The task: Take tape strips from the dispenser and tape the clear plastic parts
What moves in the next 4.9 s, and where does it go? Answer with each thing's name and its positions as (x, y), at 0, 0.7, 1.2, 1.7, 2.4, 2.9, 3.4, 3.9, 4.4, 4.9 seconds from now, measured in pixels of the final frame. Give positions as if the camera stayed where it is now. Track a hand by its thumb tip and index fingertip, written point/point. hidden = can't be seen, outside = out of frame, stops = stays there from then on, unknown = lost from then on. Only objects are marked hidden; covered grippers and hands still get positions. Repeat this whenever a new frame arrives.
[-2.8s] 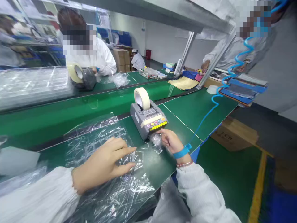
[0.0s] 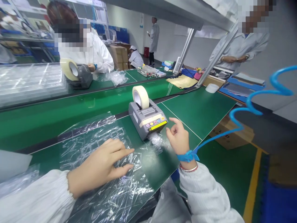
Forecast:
small clear plastic part: (135, 159) (135, 160) (135, 159) (135, 155) (133, 153) (133, 152) (134, 157) (134, 158) (132, 156) (132, 156)
short tape strip: hidden hidden (160, 134) (154, 147) (137, 162) (137, 163) (137, 164) (149, 154) (135, 166) (135, 167)
left hand: (130, 165)/(135, 152) (130, 164)/(134, 151) (130, 164)/(134, 151) (129, 161)/(131, 148) (129, 160)/(128, 148) (129, 160)/(127, 148) (129, 160)/(127, 151) (130, 165)/(129, 153) (129, 162)/(128, 151) (129, 162)/(126, 150)
right hand: (168, 129)/(167, 121) (168, 134)/(166, 123) (160, 134)/(158, 136) (156, 144)/(159, 151) (140, 154)/(144, 164) (140, 153)/(146, 164) (142, 153)/(149, 163) (152, 145)/(153, 155) (140, 155)/(142, 165) (139, 155)/(143, 165)

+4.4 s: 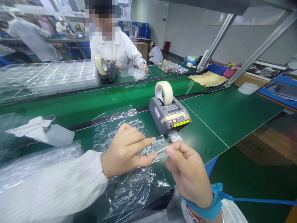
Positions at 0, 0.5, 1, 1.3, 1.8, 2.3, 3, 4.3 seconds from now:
small clear plastic part: (159, 146) (159, 146) (158, 145) (159, 146) (161, 145) (158, 145) (138, 142) hidden
left hand: (156, 151)/(156, 141) (155, 151)/(154, 140) (155, 150)/(153, 139) (155, 152)/(154, 140) (155, 150)/(156, 139) (152, 147)/(156, 135) (148, 151)/(141, 143) (101, 96)/(98, 94)
right hand: (168, 147)/(169, 157) (167, 146)/(169, 157) (165, 146)/(172, 158) (164, 147)/(172, 159) (173, 157)/(173, 143) (160, 151)/(157, 138) (155, 146)/(140, 133) (167, 138)/(161, 139)

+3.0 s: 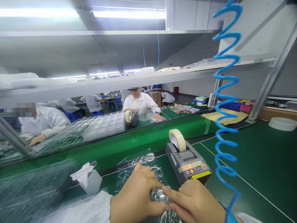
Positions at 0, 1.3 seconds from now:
left hand: (169, 208)/(161, 196) (128, 143)/(126, 141)
right hand: (173, 201)/(159, 185) (187, 193)/(182, 195)

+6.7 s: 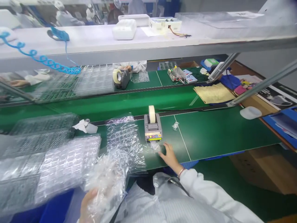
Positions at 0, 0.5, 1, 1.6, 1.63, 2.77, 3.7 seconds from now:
crumpled wad of clear film: (155, 147) (154, 145) (157, 146) (166, 147) (166, 150) hidden hidden
clear bag of film scraps: hidden (117, 208) (133, 190) (149, 174) (151, 174) (137, 180) (134, 189)
small clump of film scraps: (175, 126) (175, 126) (175, 126) (175, 126) (175, 126) (175, 127) (157, 146)
right hand: (159, 153)/(160, 147) (153, 145)/(160, 140) (156, 145)/(157, 142) (163, 150)/(165, 144) (162, 153)/(162, 147) (173, 123)/(173, 121) (155, 145)/(156, 142)

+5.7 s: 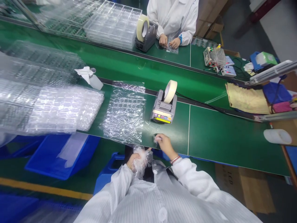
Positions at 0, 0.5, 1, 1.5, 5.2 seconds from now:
clear bag of film scraps: (141, 160) (137, 164) (135, 165) (134, 165) hidden
small clump of film scraps: (157, 139) (147, 127) (155, 126) (161, 132) hidden
left hand: (141, 149)/(145, 150) (139, 153)/(142, 153) (135, 156)/(138, 153) (132, 154)/(137, 152) unknown
right hand: (154, 137)/(154, 137) (143, 126)/(144, 124) (153, 124)/(154, 121) (158, 129)/(160, 126) (155, 127)/(156, 125)

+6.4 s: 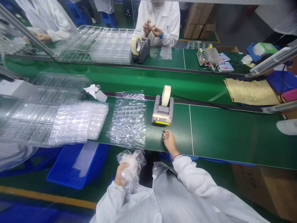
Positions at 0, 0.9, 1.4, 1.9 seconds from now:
left hand: (129, 159)/(133, 158) (126, 168)/(130, 159) stops
right hand: (161, 133)/(161, 131) (150, 128)/(151, 126) (148, 130)/(149, 128) (162, 132)/(163, 130)

